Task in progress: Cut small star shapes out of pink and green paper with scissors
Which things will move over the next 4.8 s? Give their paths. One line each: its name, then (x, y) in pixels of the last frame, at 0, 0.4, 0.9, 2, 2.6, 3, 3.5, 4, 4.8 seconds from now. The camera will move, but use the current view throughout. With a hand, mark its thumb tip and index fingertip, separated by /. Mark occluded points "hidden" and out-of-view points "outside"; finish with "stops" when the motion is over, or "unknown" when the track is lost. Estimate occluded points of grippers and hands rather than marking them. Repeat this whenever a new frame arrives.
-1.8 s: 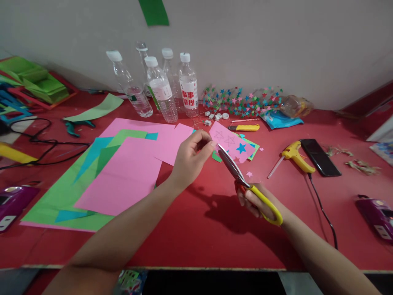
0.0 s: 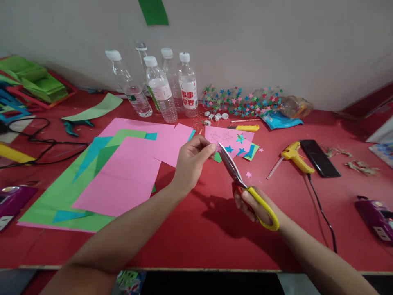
small pink paper with star cutouts: (229, 142) (228, 142) (229, 141) (226, 147) (223, 144) (221, 147) (220, 149) (219, 150) (218, 152)

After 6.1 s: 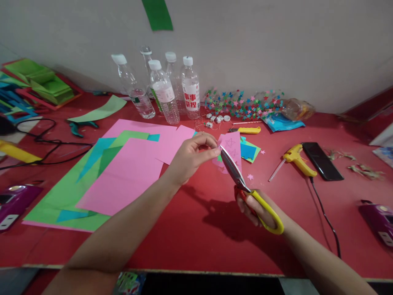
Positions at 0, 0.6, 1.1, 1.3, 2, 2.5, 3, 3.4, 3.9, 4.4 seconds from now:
yellow-handled scissors: (246, 188) (244, 188) (245, 187) (244, 186) (276, 166) (287, 162) (281, 160) (257, 172) (260, 162) (250, 168)
small pink paper with star cutouts: (230, 152) (233, 150) (231, 151) (230, 150) (254, 160) (265, 156) (255, 160) (237, 174) (231, 177) (220, 183)
left hand: (221, 150)/(215, 154) (223, 151)/(215, 156) (223, 153)/(217, 157) (222, 152)/(217, 156) (232, 167)/(228, 170) (248, 178)/(245, 180) (242, 179)/(247, 170) (236, 178)/(233, 175) (235, 177)/(234, 174) (229, 184)/(229, 182)
right hand: (245, 197)/(242, 214) (240, 195)/(242, 212) (238, 195)/(244, 211) (237, 195)/(244, 211) (256, 170)/(265, 184) (265, 162)/(272, 178) (259, 168)/(268, 185) (242, 179)/(255, 192) (242, 172)/(246, 184) (233, 177)/(238, 185)

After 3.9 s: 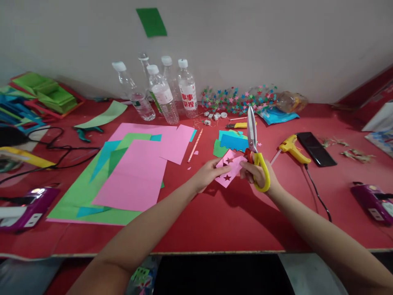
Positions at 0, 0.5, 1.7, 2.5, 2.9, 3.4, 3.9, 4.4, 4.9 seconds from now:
yellow-handled scissors: (255, 152) (246, 158) (234, 177) stops
small pink paper with star cutouts: (230, 167) (220, 174) (200, 157) (200, 158) (200, 158) (200, 157) (200, 158) (205, 164) (211, 163)
left hand: (233, 167)/(232, 164) (228, 174)/(228, 172) (207, 157)/(206, 157) (205, 157)/(206, 158) (205, 157)/(205, 159) (205, 156)/(203, 159) (200, 153)/(199, 145) (204, 156)/(200, 150) (206, 155)/(204, 160)
right hand: (239, 162)/(244, 173) (232, 167)/(236, 175) (228, 187)/(237, 194) (227, 186)/(239, 194) (228, 186)/(241, 194) (227, 186)/(240, 193) (228, 181)/(239, 191) (230, 182)/(238, 193) (229, 182)/(236, 197)

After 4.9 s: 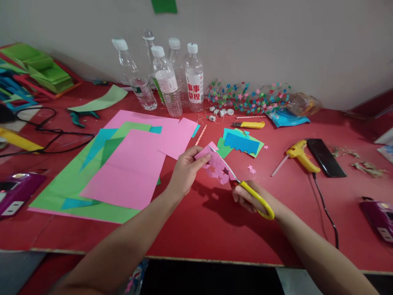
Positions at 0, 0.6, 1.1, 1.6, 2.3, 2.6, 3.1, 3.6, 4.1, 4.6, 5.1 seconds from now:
yellow-handled scissors: (238, 181) (237, 183) (239, 183) (243, 179) (245, 174) (245, 178) (239, 180) stops
small pink paper with star cutouts: (215, 164) (214, 165) (213, 165) (219, 160) (215, 145) (217, 145) (212, 143) (200, 139) (195, 140) (194, 138) (196, 141)
left hand: (211, 155)/(208, 160) (210, 155)/(207, 160) (209, 155)/(206, 158) (217, 164)/(215, 162) (210, 159)/(205, 160) (216, 166)/(212, 166) (205, 156)/(200, 155) (203, 149)/(197, 146) (195, 149)/(192, 148) (197, 147)/(192, 146) (200, 150)/(196, 149)
right hand: (233, 187)/(238, 203) (229, 189)/(237, 205) (230, 189)/(240, 203) (232, 186)/(242, 197) (235, 181)/(241, 193) (234, 184)/(242, 196) (229, 186)/(236, 199) (230, 187)/(236, 201) (231, 189)/(242, 199) (232, 189)/(237, 201) (233, 185)/(237, 201)

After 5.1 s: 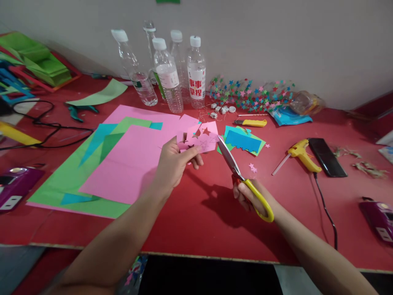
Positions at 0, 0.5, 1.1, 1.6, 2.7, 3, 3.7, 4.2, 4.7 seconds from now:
yellow-handled scissors: (243, 178) (244, 177) (236, 186) (236, 186) (237, 185) stops
small pink paper with star cutouts: (198, 138) (204, 129) (191, 140) (191, 141) (192, 141) (191, 141) (196, 144) stops
left hand: (202, 147)/(198, 146) (215, 157)/(213, 147) (204, 149)/(207, 157) (204, 150)/(206, 157) (206, 152)/(206, 159) (206, 152)/(206, 160) (201, 149)/(203, 160) (202, 150)/(200, 162) (202, 151)/(200, 162)
right hand: (235, 183)/(238, 199) (236, 182)/(236, 200) (231, 193)/(235, 207) (231, 192)/(235, 207) (232, 192)/(239, 206) (231, 192)/(240, 206) (235, 190)/(237, 205) (237, 191)/(238, 202) (235, 190)/(238, 206)

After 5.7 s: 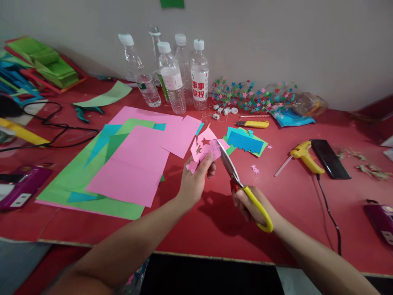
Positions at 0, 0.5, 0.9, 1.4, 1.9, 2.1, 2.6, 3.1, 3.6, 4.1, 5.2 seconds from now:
small pink paper with star cutouts: (206, 148) (199, 143) (202, 133) (203, 132) (203, 133) (203, 133) (203, 133) (208, 132) (209, 134) (210, 134) (199, 135)
left hand: (211, 154)/(213, 165) (203, 148)/(204, 157) (210, 148)/(210, 152) (207, 146)/(206, 150) (206, 148)/(206, 151) (207, 148)/(206, 152) (207, 149)/(205, 152) (207, 147)/(207, 152) (208, 149)/(207, 154) (208, 149)/(207, 155) (209, 151)/(210, 157)

